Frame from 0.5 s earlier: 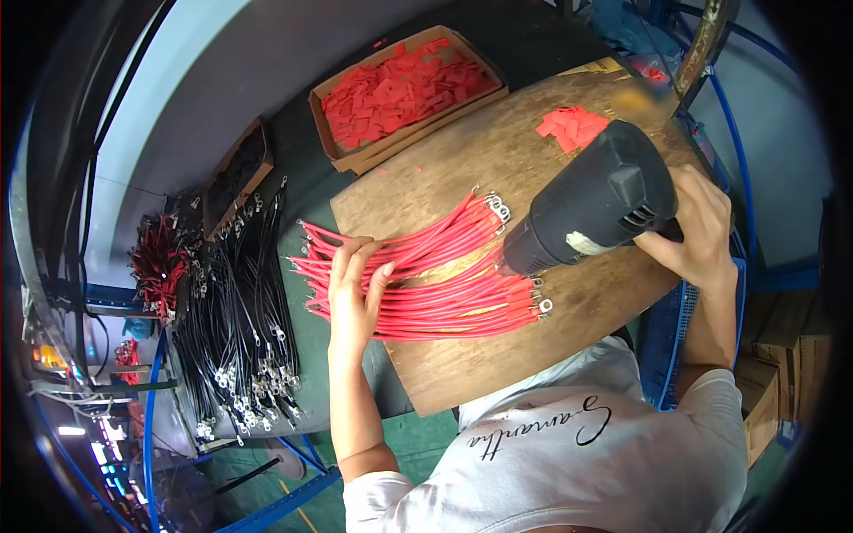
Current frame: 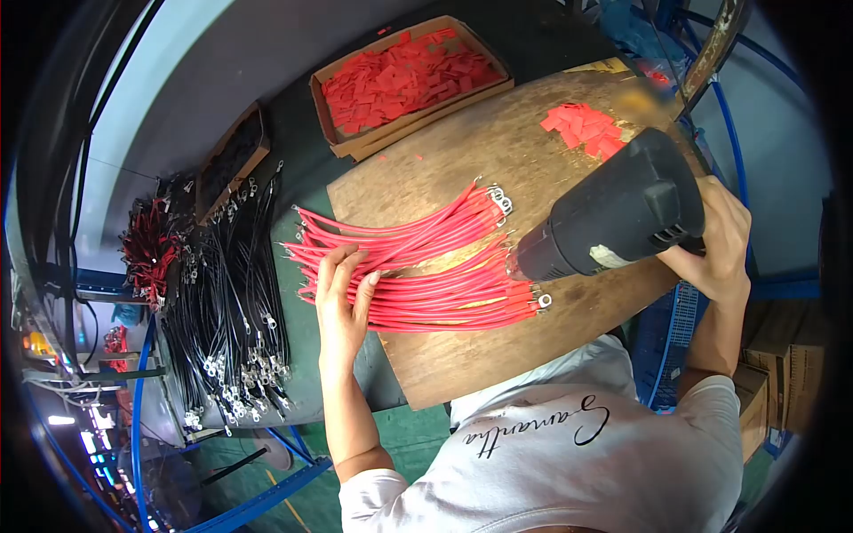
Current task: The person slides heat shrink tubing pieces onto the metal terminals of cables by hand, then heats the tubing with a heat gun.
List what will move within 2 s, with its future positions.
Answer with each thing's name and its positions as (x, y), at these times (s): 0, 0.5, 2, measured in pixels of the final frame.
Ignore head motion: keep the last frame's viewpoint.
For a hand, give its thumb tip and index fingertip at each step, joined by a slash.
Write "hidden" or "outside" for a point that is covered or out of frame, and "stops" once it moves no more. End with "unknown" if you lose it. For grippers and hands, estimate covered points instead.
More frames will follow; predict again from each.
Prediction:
black heat gun: (617, 207) (615, 217) (635, 222)
left hand: (376, 275)/(362, 255) (384, 281)/(372, 260) (464, 299)/(449, 269)
right hand: (662, 237)/(684, 197) (662, 244)/(682, 206) (676, 249)/(704, 213)

